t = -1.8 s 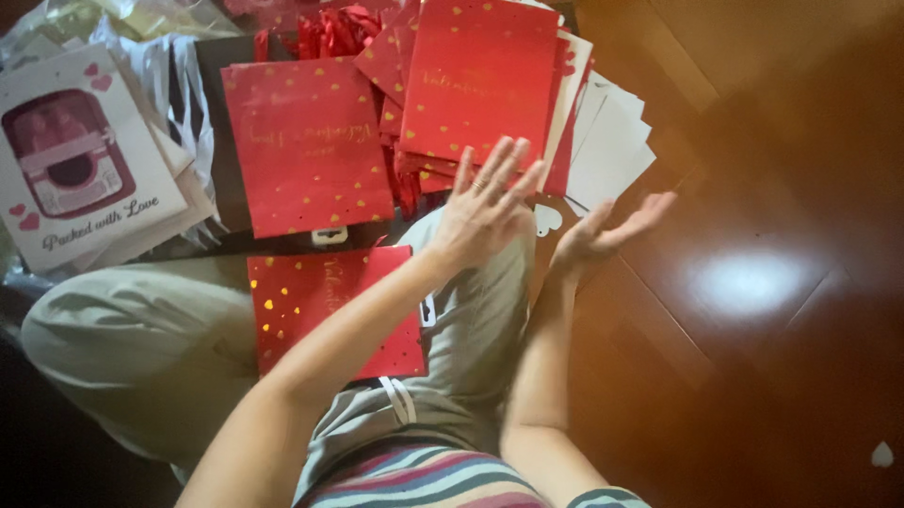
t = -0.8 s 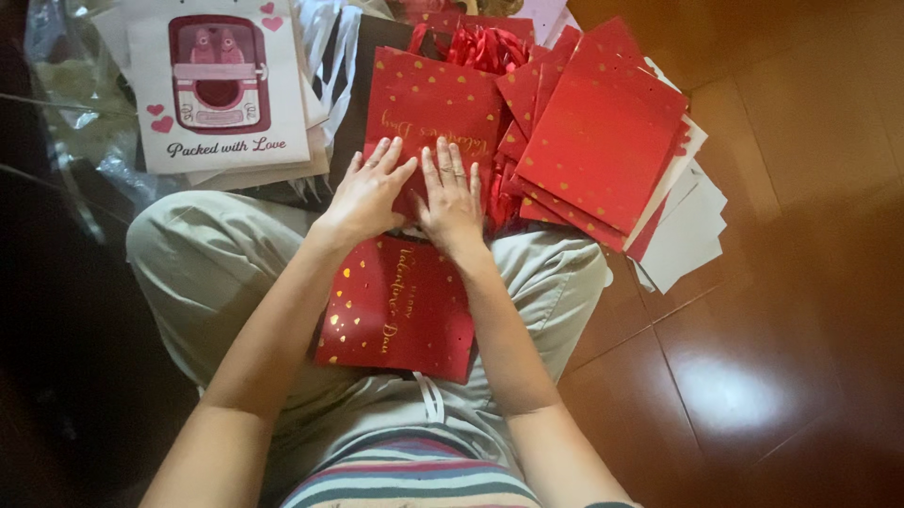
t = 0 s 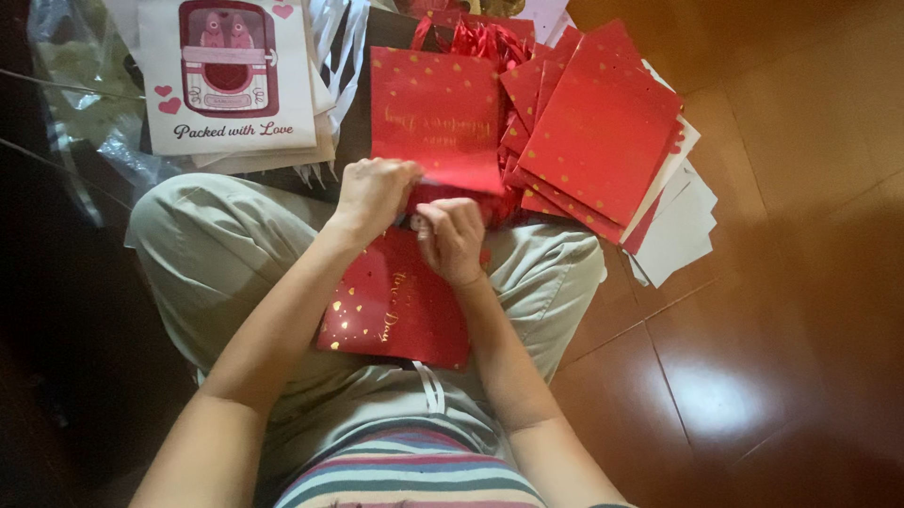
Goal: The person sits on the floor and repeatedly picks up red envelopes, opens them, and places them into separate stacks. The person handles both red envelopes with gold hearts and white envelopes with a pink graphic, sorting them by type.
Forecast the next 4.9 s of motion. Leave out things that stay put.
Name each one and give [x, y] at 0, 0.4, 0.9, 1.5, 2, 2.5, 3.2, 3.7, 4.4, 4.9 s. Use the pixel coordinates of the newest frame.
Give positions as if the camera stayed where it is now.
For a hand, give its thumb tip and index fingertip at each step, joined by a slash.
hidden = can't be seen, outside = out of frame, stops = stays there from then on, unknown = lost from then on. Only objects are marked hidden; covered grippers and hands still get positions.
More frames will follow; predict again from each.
red gift bag with gold hearts: [436, 124] [465, 148] [493, 156] [503, 167] [486, 189] [478, 192] [475, 183] [469, 203] [480, 160] [471, 132]
left hand: [408, 176]/[415, 175] [466, 198]/[480, 194] [480, 178]/[465, 123] [434, 148]/[456, 116] [448, 150]/[456, 132] [458, 150]/[445, 123] [445, 165]/[426, 123] [424, 173]/[438, 116] [475, 209]/[495, 175] [477, 135]/[487, 135]
right hand: [429, 210]/[427, 203] [438, 173]/[441, 156] [502, 153]/[480, 131] [511, 158]/[500, 133] [453, 172]/[472, 135] [450, 176]/[464, 137] [457, 174]/[465, 134] [463, 170]/[466, 129] [451, 167]/[456, 137] [454, 137]/[463, 132]

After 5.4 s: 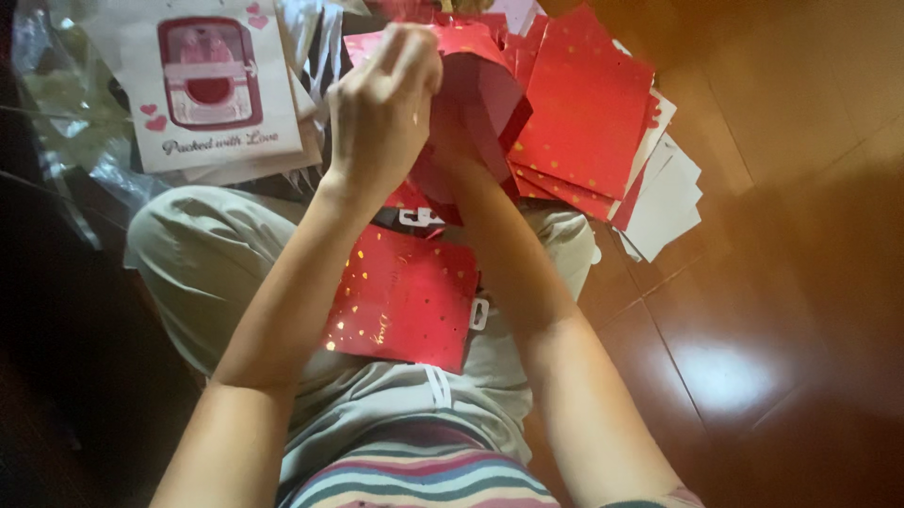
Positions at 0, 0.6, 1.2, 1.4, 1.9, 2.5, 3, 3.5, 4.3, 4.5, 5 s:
red gift bag with gold hearts: [449, 106] [441, 106] [462, 86] [482, 94] [486, 121] [486, 121] [473, 113] [424, 134] [428, 143] [422, 115] [407, 84]
white cardboard insert: hidden hidden [600, 155] [603, 180] [669, 222] [686, 216] [679, 201] stops
left hand: [424, 63]/[423, 69] [407, 89]/[434, 64] [425, 103]/[452, 83] [469, 133]/[497, 122] [596, 220]/[615, 210] [591, 243]/[611, 226] [482, 197]/[498, 156] [393, 150]/[356, 96] [353, 129]/[357, 110] [337, 111]/[346, 100] [360, 120]/[298, 78]
right hand: [400, 101]/[401, 78] [426, 134]/[424, 100] [630, 195]/[618, 198] [640, 210]/[625, 210] [688, 245]/[670, 247] [705, 223]/[725, 220] [522, 140]/[533, 115] [490, 137]/[488, 109] [497, 143]/[492, 129] [497, 135]/[478, 124] [454, 134]/[461, 112]

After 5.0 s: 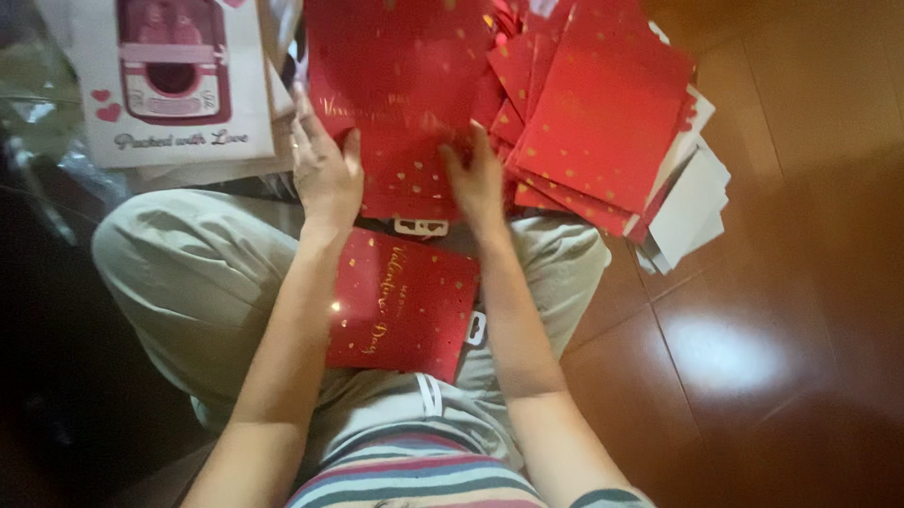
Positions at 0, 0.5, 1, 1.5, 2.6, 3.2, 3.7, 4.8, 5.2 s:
red gift bag with gold hearts: [400, 92] [543, 97] [589, 140] stops
red gift bag with gold hearts and white hang tab: [402, 202] [402, 202] [402, 202] [402, 202] [402, 202] [402, 202] [443, 147] [453, 156] [457, 155]
left hand: [357, 124]/[291, 81] [410, 157]/[401, 117] [422, 212]/[429, 182] [346, 227]/[347, 194] [403, 164]/[403, 118] [421, 226]/[445, 173] [431, 200]/[441, 185] [462, 152]/[477, 135] [460, 151]/[480, 127]
right hand: [455, 137]/[464, 113] [595, 144]/[614, 121] [619, 147]/[653, 124] [531, 194]/[537, 172] [415, 164]/[419, 138] [459, 198]/[457, 176] [438, 237]/[432, 220] [416, 175]/[414, 161] [411, 171]/[410, 161]

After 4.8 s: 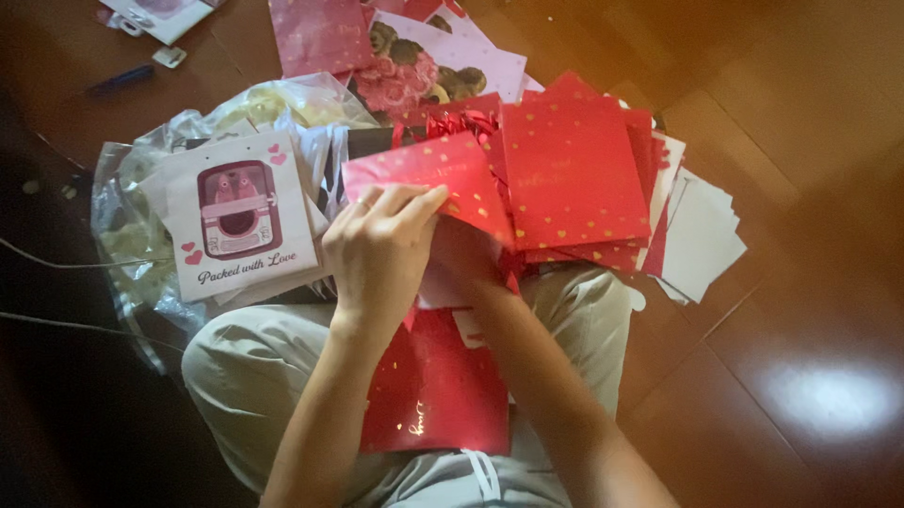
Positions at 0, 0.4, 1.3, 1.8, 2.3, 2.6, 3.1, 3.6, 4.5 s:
red gift bag with gold hearts and white hang tab: [435, 212] [443, 207] [536, 156] [746, 149] [764, 171] [642, 189] [424, 214] [397, 189] [442, 174]
white cardboard insert: hidden hidden [607, 230] [702, 243] [683, 247] stops
left hand: [432, 207]/[439, 191] [431, 207]/[439, 184] [433, 186]/[444, 161] [552, 195]/[578, 193] [560, 208]/[590, 195] [523, 235]/[538, 209] [383, 239]/[311, 149] [387, 199]/[319, 171] [436, 230]/[452, 212]
right hand: [418, 235]/[414, 224] [413, 232]/[410, 224] [630, 267]/[619, 275] [736, 262]/[721, 253] [613, 239]/[700, 200] [552, 240]/[604, 184] [490, 198]/[492, 191] [437, 209]/[469, 163] [464, 225]/[489, 182]

